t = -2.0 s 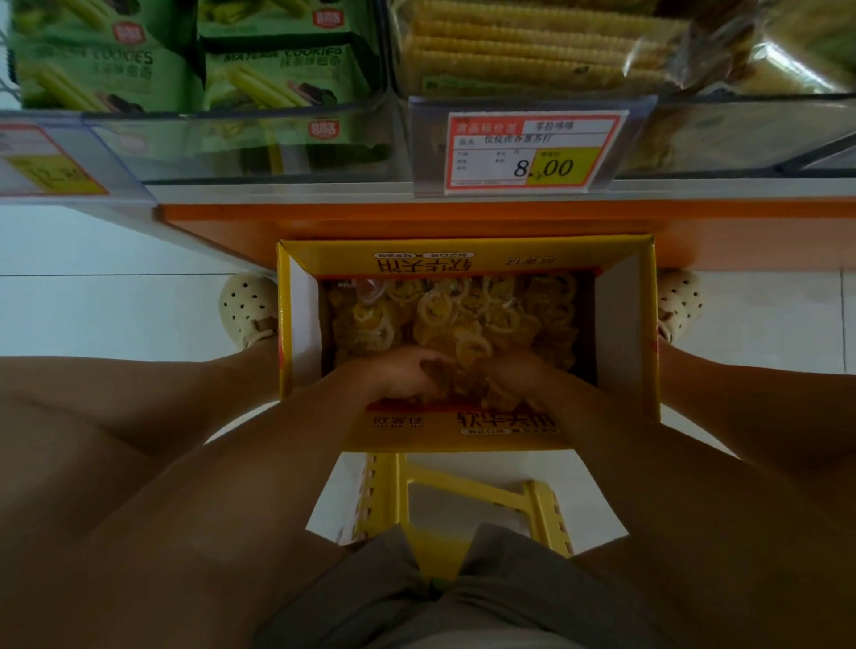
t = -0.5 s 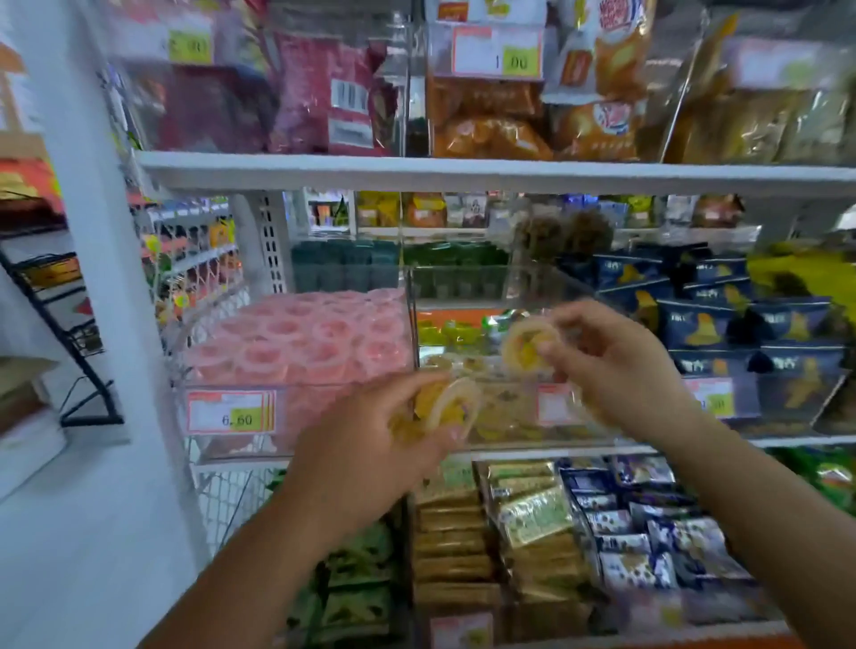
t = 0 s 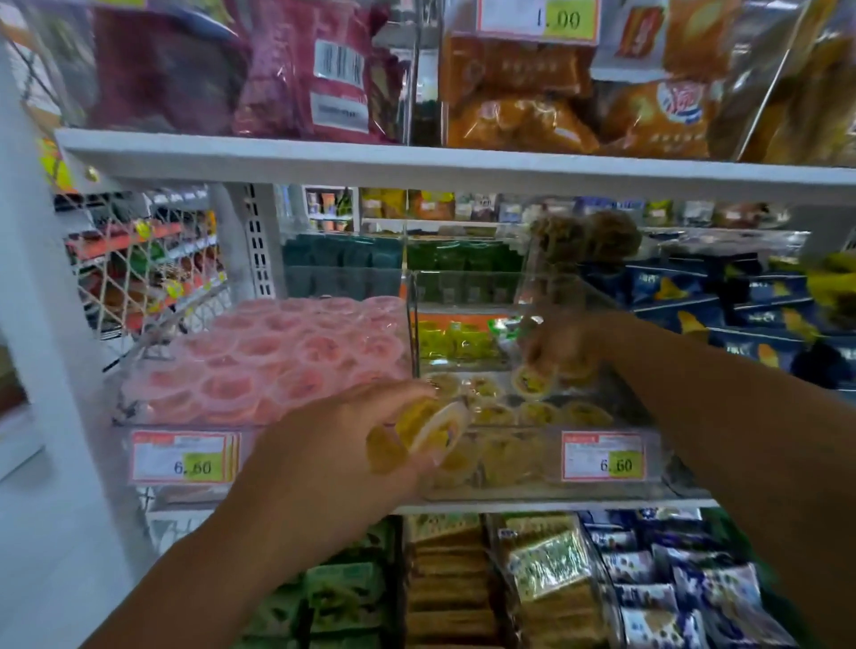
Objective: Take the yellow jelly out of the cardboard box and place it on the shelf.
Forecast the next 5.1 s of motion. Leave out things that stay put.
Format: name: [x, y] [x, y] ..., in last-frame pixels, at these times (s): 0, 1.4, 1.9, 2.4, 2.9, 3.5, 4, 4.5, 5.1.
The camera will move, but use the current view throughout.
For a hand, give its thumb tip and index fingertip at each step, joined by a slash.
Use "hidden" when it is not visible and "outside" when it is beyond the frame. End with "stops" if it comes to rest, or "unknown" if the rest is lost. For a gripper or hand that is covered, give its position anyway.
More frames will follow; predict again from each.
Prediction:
yellow jelly cup: [578, 371] [474, 327] [440, 356] [440, 356] [440, 356] [440, 356] [440, 356] [440, 356] hidden
yellow jelly cup: [432, 427] [331, 349] [345, 332] [447, 314] [486, 335] [475, 364] [480, 352] [480, 352] hidden
yellow jelly cup: [385, 450] hidden hidden hidden [386, 320] [372, 308] [444, 305] [519, 363] hidden
left hand: [463, 454]/[463, 380] [398, 342]/[379, 321] [420, 339]/[387, 284] [519, 338]/[461, 211] [403, 333]/[433, 249] [393, 310]/[422, 272] [462, 311]/[470, 220] [442, 344]/[441, 299] [480, 538]/[507, 522]
right hand: [533, 374]/[531, 377] [476, 320]/[474, 313] [455, 331]/[449, 323] [468, 318]/[437, 299] [490, 344]/[495, 332] [488, 369]/[483, 362] [469, 300]/[448, 288] [534, 353]/[536, 354] [560, 496]/[526, 486]

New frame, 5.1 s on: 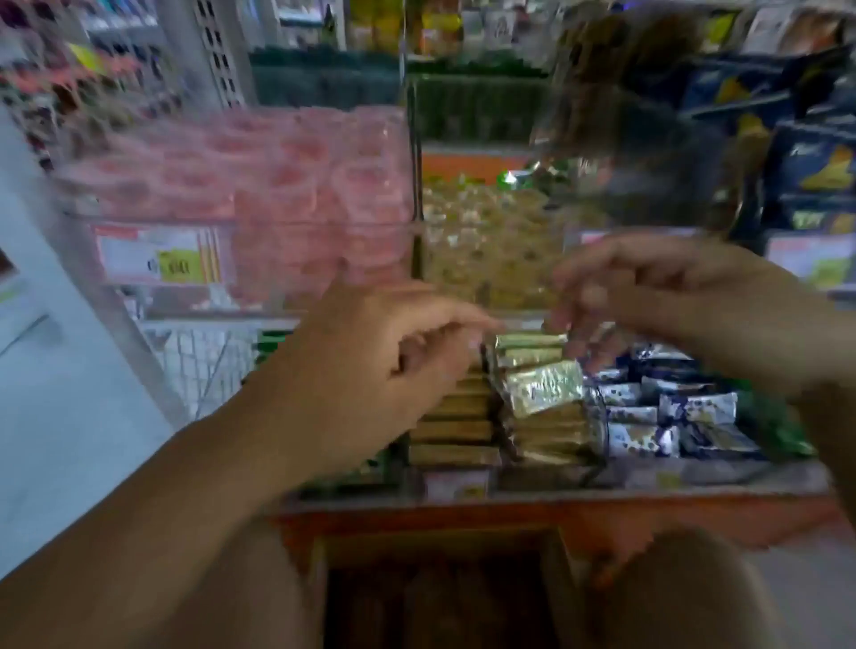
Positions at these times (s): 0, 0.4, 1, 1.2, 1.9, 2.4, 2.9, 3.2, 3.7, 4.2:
left hand: [485, 332]/[515, 322] outside/[404, 619] outside/[393, 636] outside/[413, 627] [422, 648]/[404, 591] [428, 634]/[427, 623] [421, 632]/[411, 628] outside/[410, 621] outside/[418, 625] outside/[406, 622]

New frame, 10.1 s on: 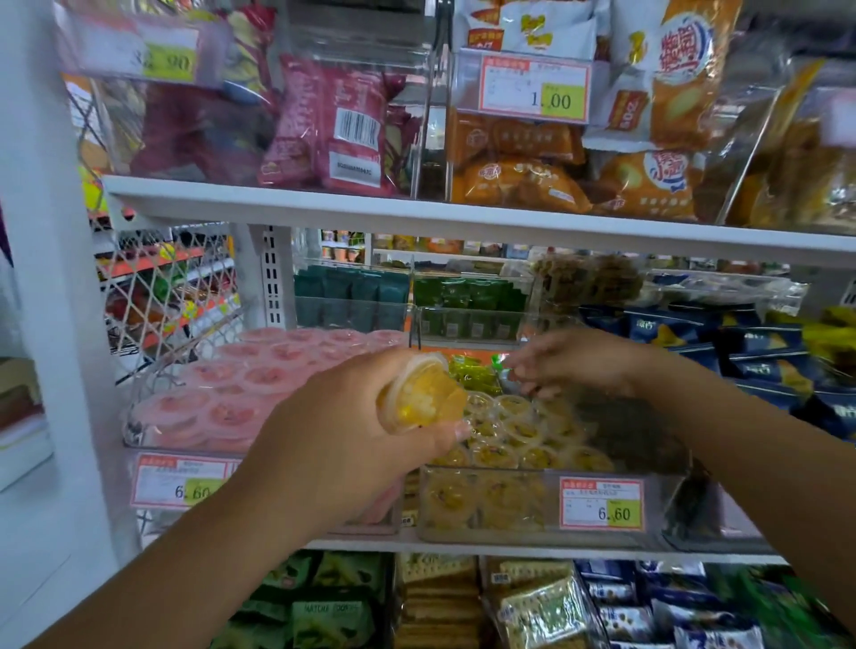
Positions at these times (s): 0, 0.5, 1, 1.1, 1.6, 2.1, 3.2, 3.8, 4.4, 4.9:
yellow jelly cup: [427, 396] [469, 351] [481, 365] [476, 374] [483, 390] hidden hidden hidden hidden hidden
yellow jelly cup: [391, 408] [405, 305] [382, 312] [372, 314] [365, 325] [376, 327] [518, 369] [507, 375] hidden hidden
yellow jelly cup: hidden hidden hidden hidden hidden hidden hidden hidden [514, 367] [538, 372]
left hand: [481, 430]/[457, 373] [483, 371]/[444, 339] [409, 361]/[406, 334] [399, 361]/[395, 338] [394, 367]/[390, 351] [404, 367]/[404, 358] [452, 410]/[455, 358] [453, 377]/[453, 336] [540, 398]/[588, 293] [449, 398]/[450, 341]
right hand: [515, 371]/[505, 373] [487, 351]/[451, 327] [485, 368]/[483, 357] [482, 376]/[482, 367] [467, 405]/[469, 377] [460, 365]/[455, 344] [516, 380]/[518, 366] [522, 352]/[515, 347] [530, 357]/[516, 381] [545, 344]/[545, 343]

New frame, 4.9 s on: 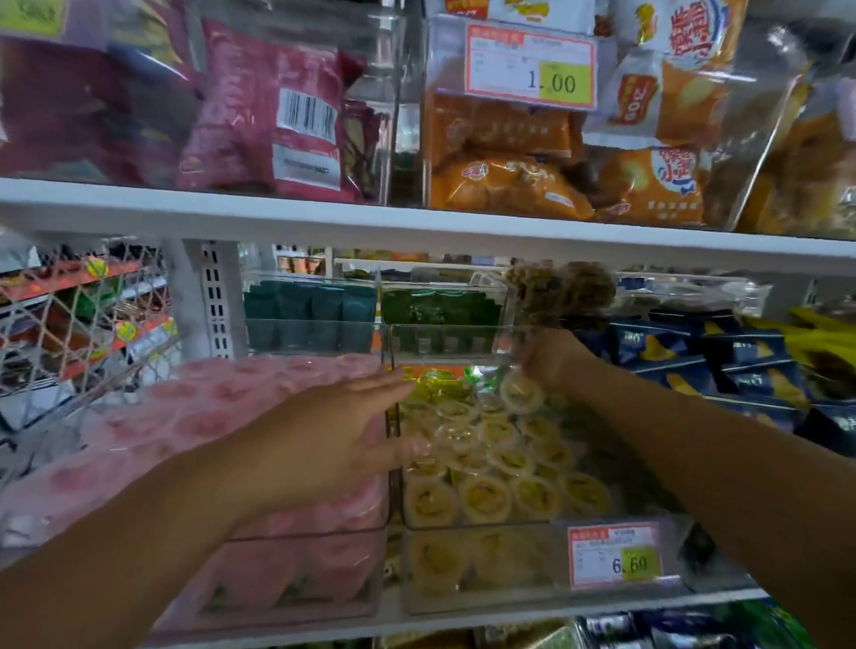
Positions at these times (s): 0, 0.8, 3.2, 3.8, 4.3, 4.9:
yellow jelly cup: [522, 391] [530, 409] hidden hidden hidden hidden
left hand: [435, 446]/[430, 369] [425, 440]/[428, 364] outside outside outside outside
right hand: [528, 361]/[527, 359] [531, 419]/[505, 396] outside outside outside outside

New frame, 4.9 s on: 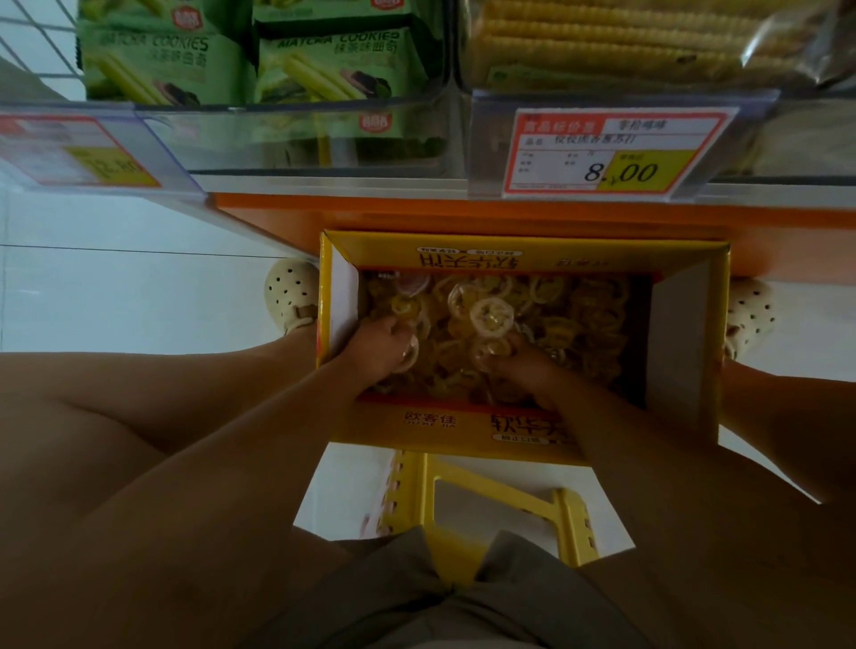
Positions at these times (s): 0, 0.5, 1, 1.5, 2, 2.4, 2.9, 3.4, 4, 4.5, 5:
yellow jelly cup: [491, 352] [508, 349] [514, 336] hidden hidden hidden hidden hidden hidden hidden hidden
yellow jelly cup: hidden [521, 387] [532, 381] outside hidden hidden hidden hidden hidden hidden hidden
yellow jelly cup: hidden [483, 321] [474, 300] [563, 248] hidden hidden hidden hidden hidden hidden hidden
yellow jelly cup: [403, 351] [454, 352] [439, 335] [445, 377] hidden hidden hidden hidden hidden hidden hidden
left hand: [408, 323]/[402, 329] [488, 331]/[476, 300] [475, 302]/[470, 290] [656, 216]/[627, 99] unknown
right hand: [480, 357]/[488, 332] [501, 358]/[496, 325] [502, 345]/[491, 317] [739, 348]/[706, 274] unknown

